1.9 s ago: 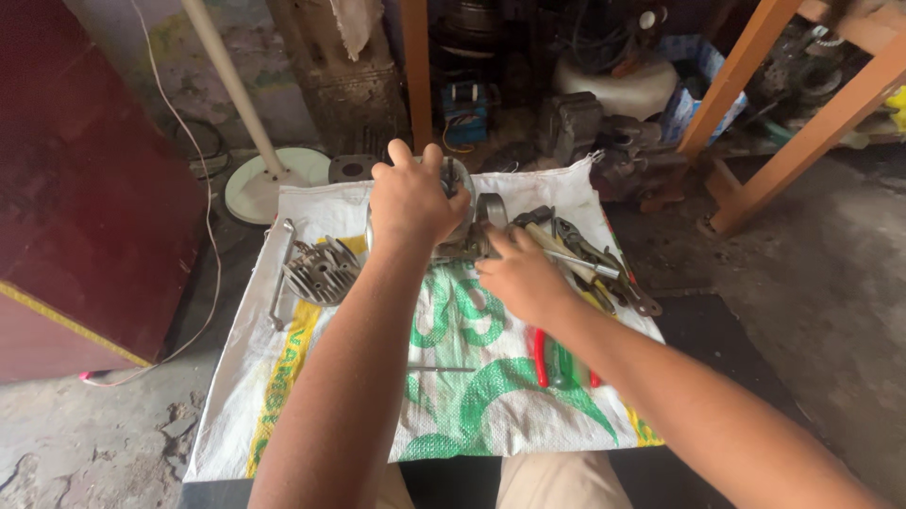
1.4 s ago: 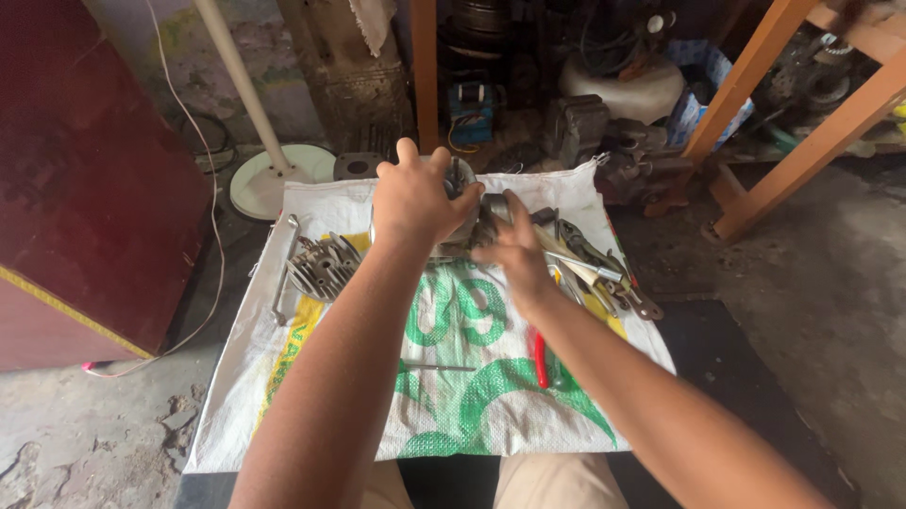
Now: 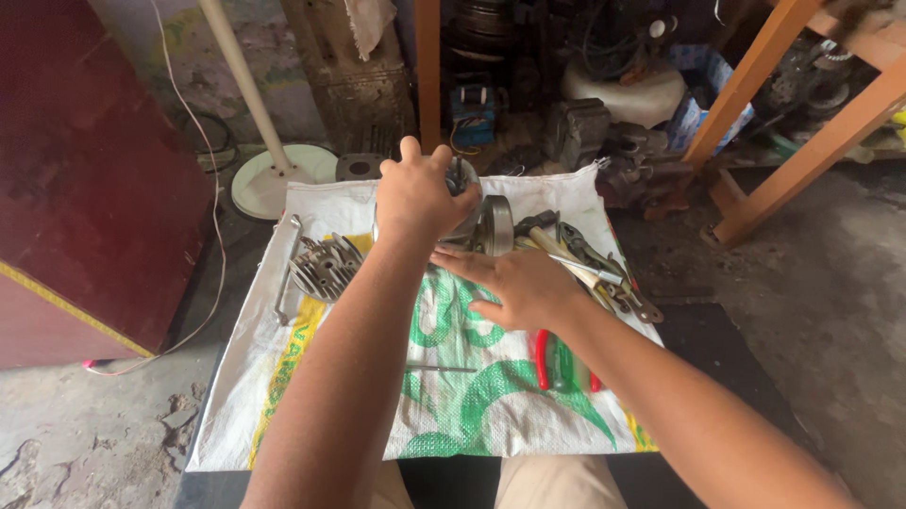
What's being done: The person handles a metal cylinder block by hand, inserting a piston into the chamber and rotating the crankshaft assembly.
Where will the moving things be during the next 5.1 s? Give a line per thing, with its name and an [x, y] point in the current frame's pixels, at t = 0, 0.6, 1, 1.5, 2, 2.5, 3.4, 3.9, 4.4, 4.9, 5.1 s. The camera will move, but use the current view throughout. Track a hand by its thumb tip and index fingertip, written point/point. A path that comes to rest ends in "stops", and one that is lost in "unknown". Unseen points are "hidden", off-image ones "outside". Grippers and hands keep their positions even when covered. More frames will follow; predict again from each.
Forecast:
right hand: [476, 309]/[436, 253] [455, 315]/[426, 259] [448, 289]/[423, 262] [444, 273]/[423, 267] [441, 272]/[425, 262] [486, 277]/[426, 256] [504, 258]/[493, 241] [449, 258]/[453, 240] [438, 261]/[426, 253] [452, 258]/[450, 249] [432, 262]/[425, 256]

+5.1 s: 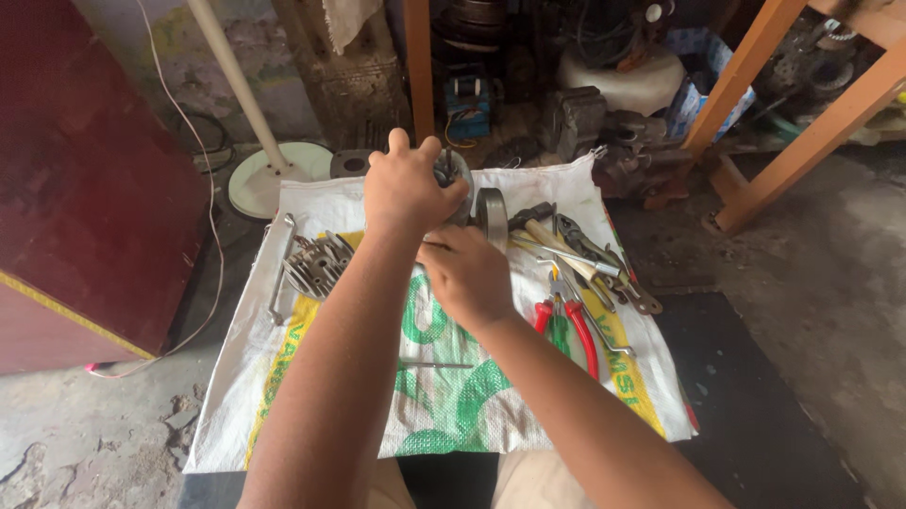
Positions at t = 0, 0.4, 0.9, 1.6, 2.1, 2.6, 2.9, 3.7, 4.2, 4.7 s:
metal engine cylinder block with crankshaft assembly: [437, 208] [436, 208] [439, 213] [434, 223] [438, 226] [436, 223] [438, 226] [443, 241] stops
left hand: [462, 188]/[432, 159] [461, 190]/[432, 164] [467, 198]/[440, 166] [463, 213]/[439, 169] [473, 224]/[442, 177] [471, 235]/[443, 184] [464, 240]/[437, 186] [379, 265]/[367, 219] [419, 266]/[372, 223] [419, 257]/[386, 223]
right hand: [427, 257]/[419, 251] [476, 261]/[474, 254] [533, 268]/[532, 263] [540, 283]/[536, 279] [536, 284]/[533, 280] [535, 283]/[533, 278] [515, 237]/[519, 242] [474, 254]/[504, 247] [474, 256]/[504, 245] [472, 260]/[491, 250]

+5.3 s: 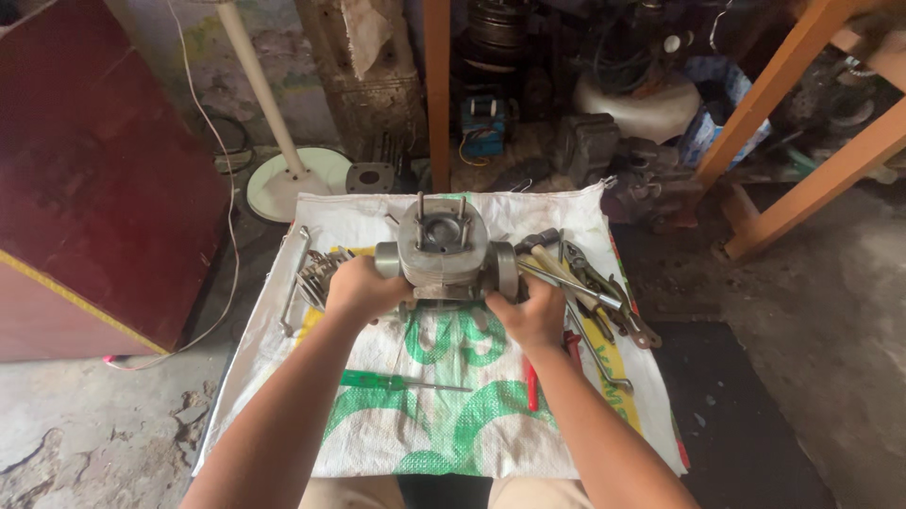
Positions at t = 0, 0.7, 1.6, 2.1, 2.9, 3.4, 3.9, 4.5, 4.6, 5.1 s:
left hand: [408, 293]/[393, 293] [415, 304]/[375, 247] [407, 310]/[404, 253] [402, 311]/[405, 257] [408, 312]/[405, 245] [407, 311]/[406, 253] [410, 312]/[400, 249] [411, 312]/[396, 242] stops
right hand: [488, 292]/[500, 274] [488, 278]/[508, 269] [533, 259]/[522, 243] [486, 266]/[484, 253] [495, 326]/[487, 279] [486, 357]/[481, 328] [483, 346]/[477, 320] [493, 348]/[484, 333] [492, 348]/[487, 338] [505, 289]/[498, 277]

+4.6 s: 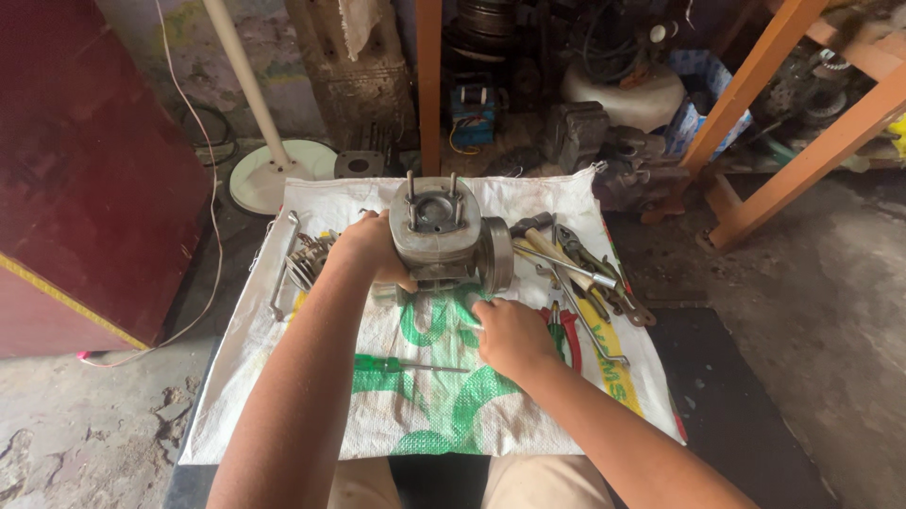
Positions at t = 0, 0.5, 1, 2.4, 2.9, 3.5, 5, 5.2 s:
left hand: [409, 293]/[390, 226] [408, 293]/[389, 224] [399, 293]/[396, 243] [407, 293]/[390, 225] stops
right hand: [489, 329]/[484, 319] [502, 268]/[495, 256] [474, 302]/[468, 260] [480, 287]/[483, 243] [479, 275]/[485, 252] [477, 273]/[487, 257] [476, 282]/[483, 260] [478, 289]/[484, 252]

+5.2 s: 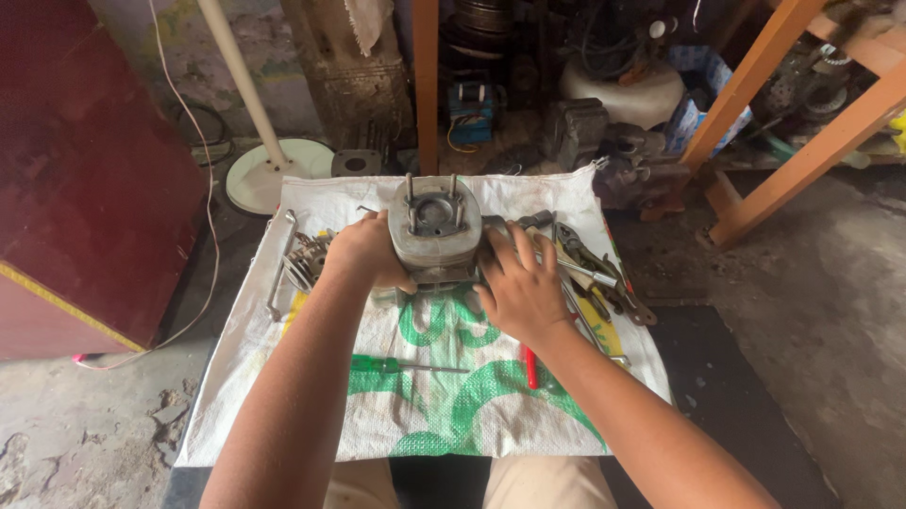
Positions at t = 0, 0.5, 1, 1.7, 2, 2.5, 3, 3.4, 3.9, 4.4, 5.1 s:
left hand: [408, 296]/[387, 225] [408, 295]/[386, 224] [408, 296]/[388, 225] [408, 296]/[390, 225] [408, 295]/[392, 226] [410, 296]/[388, 225] [408, 301]/[393, 227] [408, 300]/[393, 229] [410, 301]/[387, 227] [410, 303]/[387, 226] [408, 307]/[396, 241]
right hand: [477, 289]/[483, 252] [486, 279]/[484, 262] [482, 279]/[488, 247] [485, 275]/[487, 251] [493, 289]/[485, 261] [487, 273]/[487, 233] [478, 263]/[479, 222] [459, 268]/[473, 223] [487, 277]/[485, 226] [460, 274]/[480, 226] [457, 278]/[480, 228]

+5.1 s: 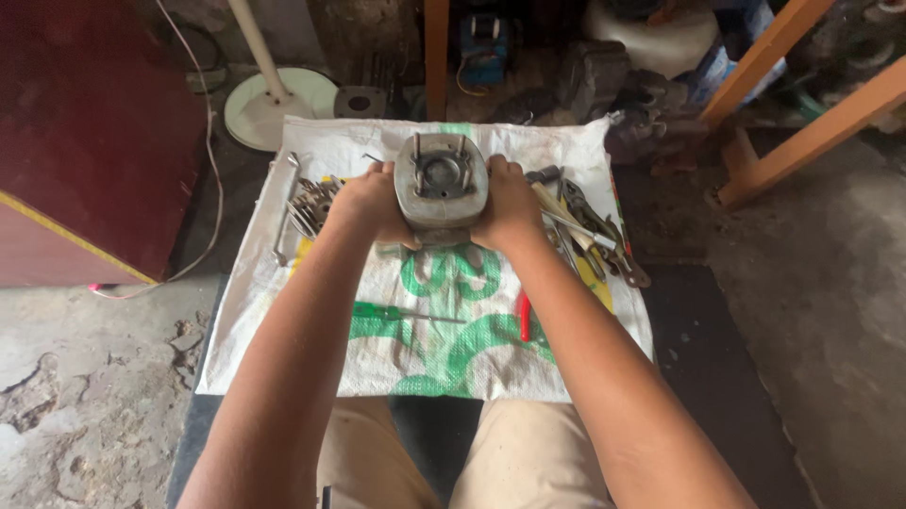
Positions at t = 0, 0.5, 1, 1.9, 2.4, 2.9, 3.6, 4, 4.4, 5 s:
right hand: [461, 225]/[488, 173] [469, 221]/[477, 180] [464, 224]/[480, 177] [452, 218]/[472, 180] [483, 239]/[488, 197] [482, 248]/[491, 199] [490, 248]/[489, 210] [483, 208]/[475, 181] [484, 223]/[485, 204] [512, 237]/[508, 223]

